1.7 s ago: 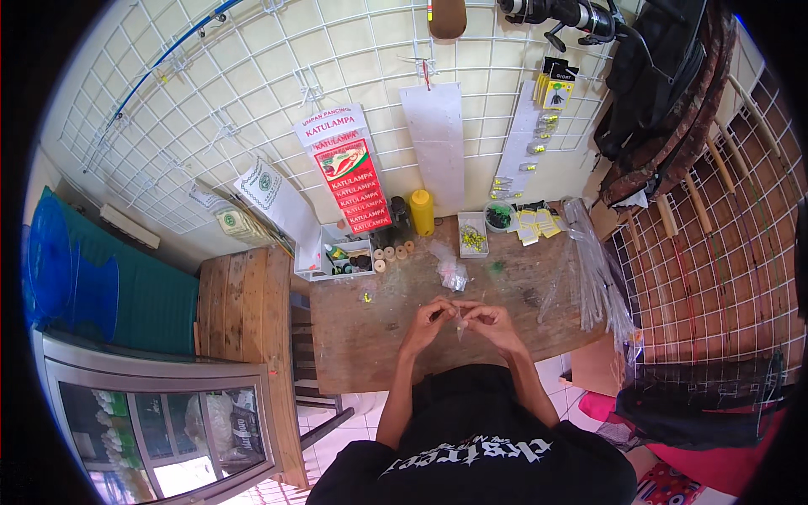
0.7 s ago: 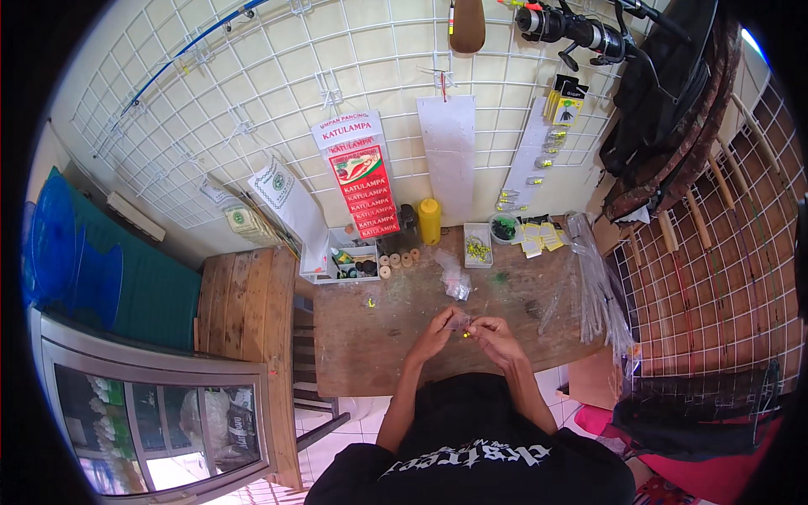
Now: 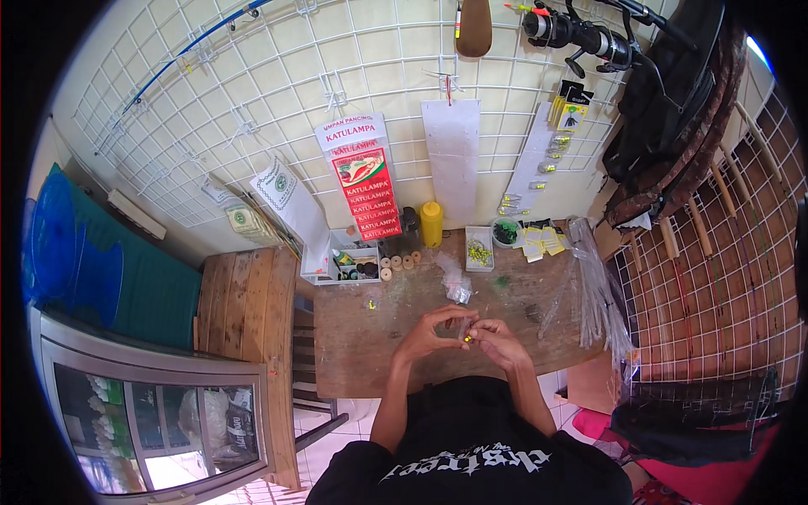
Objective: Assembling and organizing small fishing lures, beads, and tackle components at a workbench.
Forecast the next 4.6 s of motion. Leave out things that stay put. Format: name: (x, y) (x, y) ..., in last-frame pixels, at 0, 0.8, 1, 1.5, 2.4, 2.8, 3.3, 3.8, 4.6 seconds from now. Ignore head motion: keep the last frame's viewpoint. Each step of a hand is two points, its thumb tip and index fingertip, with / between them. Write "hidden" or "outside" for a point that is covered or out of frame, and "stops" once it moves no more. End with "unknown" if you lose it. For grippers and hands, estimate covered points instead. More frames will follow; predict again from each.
small clear zip bag: (463, 326) (456, 320) (451, 315) (449, 315) (436, 299) (444, 303) (448, 306) (459, 305) (475, 304)
fishing rig with yellow beads: (467, 338) (471, 334) (479, 347) (477, 355) (471, 313) (468, 309) (472, 312) (483, 306) hidden
left hand: (467, 348)/(474, 317) (463, 338)/(463, 313) (464, 330)/(461, 308) (453, 327)/(451, 297) (425, 305)/(433, 287) (452, 313)/(447, 294) (462, 315)/(452, 296) (468, 316)/(462, 296) (475, 307)/(477, 295)
right hand: (474, 331)/(468, 331) (475, 328)/(471, 330) (484, 340)/(480, 340) (486, 350)/(481, 351) (479, 322)/(479, 316) (478, 311)/(481, 307) (483, 315)/(484, 309) (486, 309)/(488, 304) (492, 302)/(492, 290)

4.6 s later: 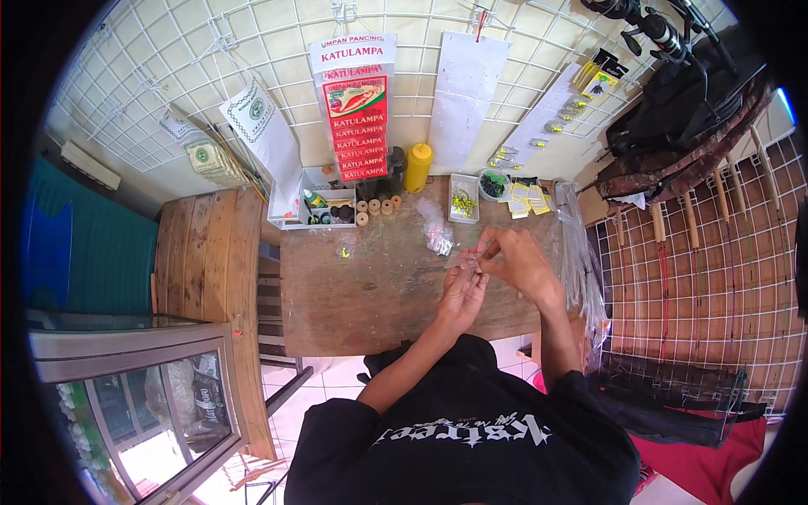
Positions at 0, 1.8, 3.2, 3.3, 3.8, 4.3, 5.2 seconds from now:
fishing rig with yellow beads: hidden (479, 270) (477, 267) (477, 267) (479, 268) (459, 264) (455, 265)
left hand: (465, 264)/(466, 251) (458, 270)/(467, 254) (460, 271)/(469, 257) (461, 271)/(470, 257) (460, 271)/(469, 258) (455, 268)/(470, 261) (471, 281)/(468, 257)
right hand: (488, 262)/(489, 249) (488, 272)/(488, 261) (489, 275)/(498, 261) (489, 275)/(498, 262) (489, 270)/(498, 261) (502, 280)/(497, 266) (493, 290)/(476, 275)

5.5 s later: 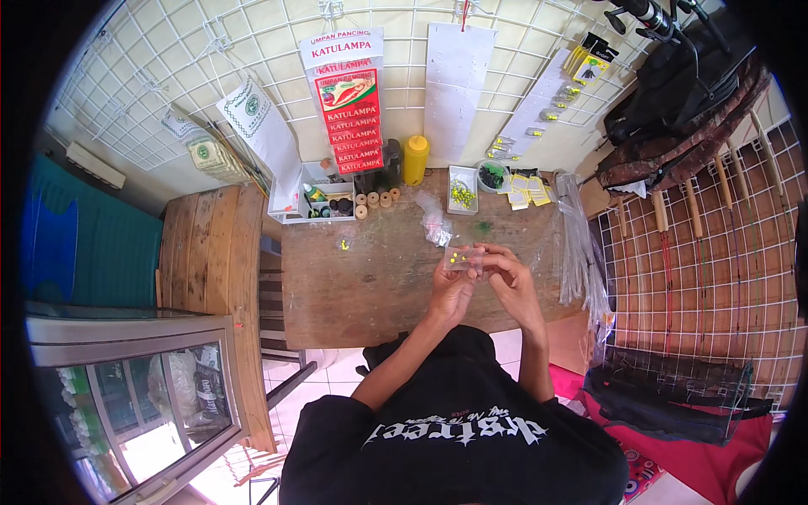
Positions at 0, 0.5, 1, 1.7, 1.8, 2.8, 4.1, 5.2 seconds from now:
small clear zip bag: (463, 259) (474, 263) (479, 262) (477, 268) (477, 267) (481, 260) (469, 267) (467, 269)
fishing rig with yellow beads: (454, 259) (464, 262) (472, 261) (468, 269) (470, 271) hidden (468, 274) (465, 277)
left hand: (470, 272)/(464, 247) (489, 277)/(481, 253) (479, 269)/(482, 263) (487, 274)/(486, 256) (488, 275)/(488, 257) (474, 266)/(476, 258) (464, 258)/(464, 259) (464, 259)/(463, 256)
right hand: (492, 277)/(475, 261) (491, 268)/(477, 260) (494, 260)/(487, 256) (491, 269)/(488, 263) (491, 270)/(488, 263) (493, 265)/(496, 260) (480, 260)/(490, 251) (477, 260)/(477, 258)

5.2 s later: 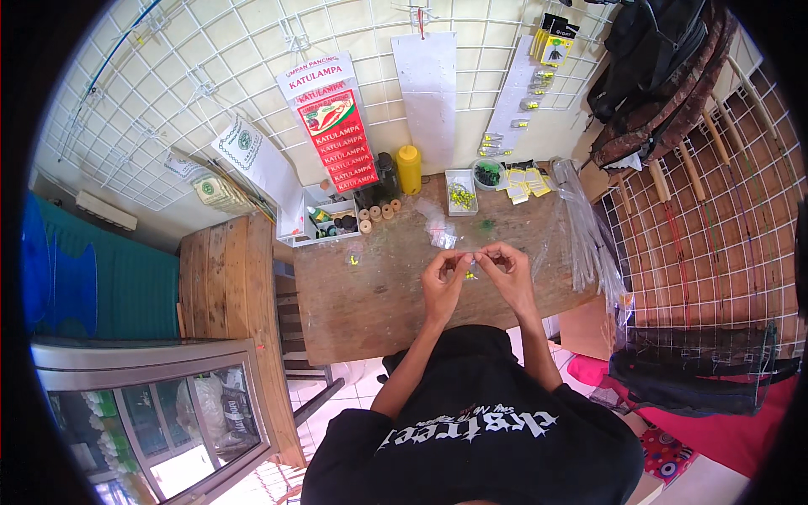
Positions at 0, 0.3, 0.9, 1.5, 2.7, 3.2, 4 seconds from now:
small clear zip bag: (471, 268) (470, 267) (475, 264) (474, 262) (404, 268) (358, 255) (355, 254)
fishing rig with yellow beads: (470, 275) (469, 276) (473, 273) (473, 272) (408, 277) (365, 266) hidden
left hand: (466, 257)/(465, 255) (466, 256)/(465, 256) (461, 258)/(460, 256) (461, 254)/(460, 252) (404, 260)/(403, 259) (355, 256)/(356, 257) (352, 263)/(348, 259)
right hand: (479, 257)/(479, 255) (478, 258)/(480, 256) (483, 257)/(484, 255) (478, 255)/(480, 254) (415, 257)/(416, 256) (370, 253)/(369, 250) (369, 262)/(366, 256)

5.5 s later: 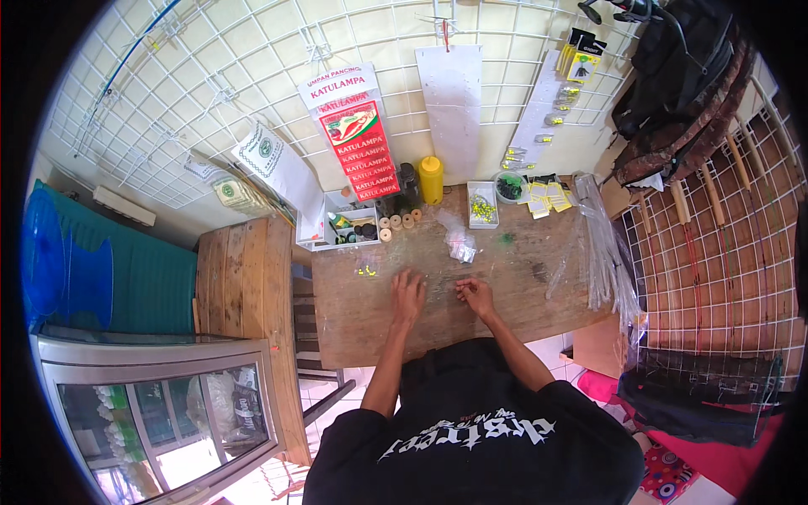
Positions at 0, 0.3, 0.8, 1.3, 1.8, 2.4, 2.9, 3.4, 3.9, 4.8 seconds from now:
thin piece of fishing line: hidden (457, 285) (470, 274) (465, 269) (465, 272) (469, 275) (460, 234) (477, 232) (486, 255) (465, 292)
small yellow bead: hidden hidden hidden hidden hidden (488, 205) (484, 200) (483, 229) (501, 255) (466, 292)
left hand: (420, 285)/(416, 275) (451, 284)/(450, 275) (467, 282)/(464, 270) (466, 288)/(463, 274) (467, 286)/(463, 274) (468, 283)/(464, 272) (468, 243)/(460, 230) (480, 235)/(475, 226) (479, 262)/(477, 259) (464, 291)/(459, 292)
right hand: (461, 286)/(456, 283) (470, 292)/(465, 289) (497, 248)/(495, 244) (483, 227)/(486, 221) (485, 220)/(487, 217) (492, 210)/(489, 203) (487, 205)/(484, 197) (485, 232)/(484, 227) (502, 258)/(501, 252) (469, 296)/(470, 290)

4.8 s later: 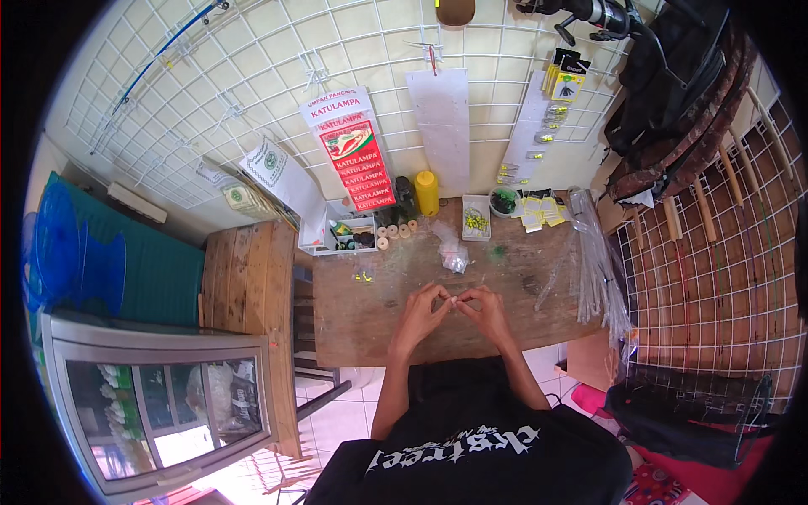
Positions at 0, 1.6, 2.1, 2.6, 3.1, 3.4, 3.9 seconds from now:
thin piece of fishing line: (453, 300) (455, 282) (445, 286) (444, 293) (443, 293) (443, 288) (451, 287)
small yellow bead: (454, 300) hidden (444, 296) (443, 301) (443, 300) (445, 294) (451, 280)
left hand: (452, 299)/(446, 300) (450, 285)/(451, 280) (440, 285)/(440, 277) (441, 287)/(432, 269) (439, 288)/(430, 268) (439, 287)/(429, 267) (448, 293)/(440, 273)

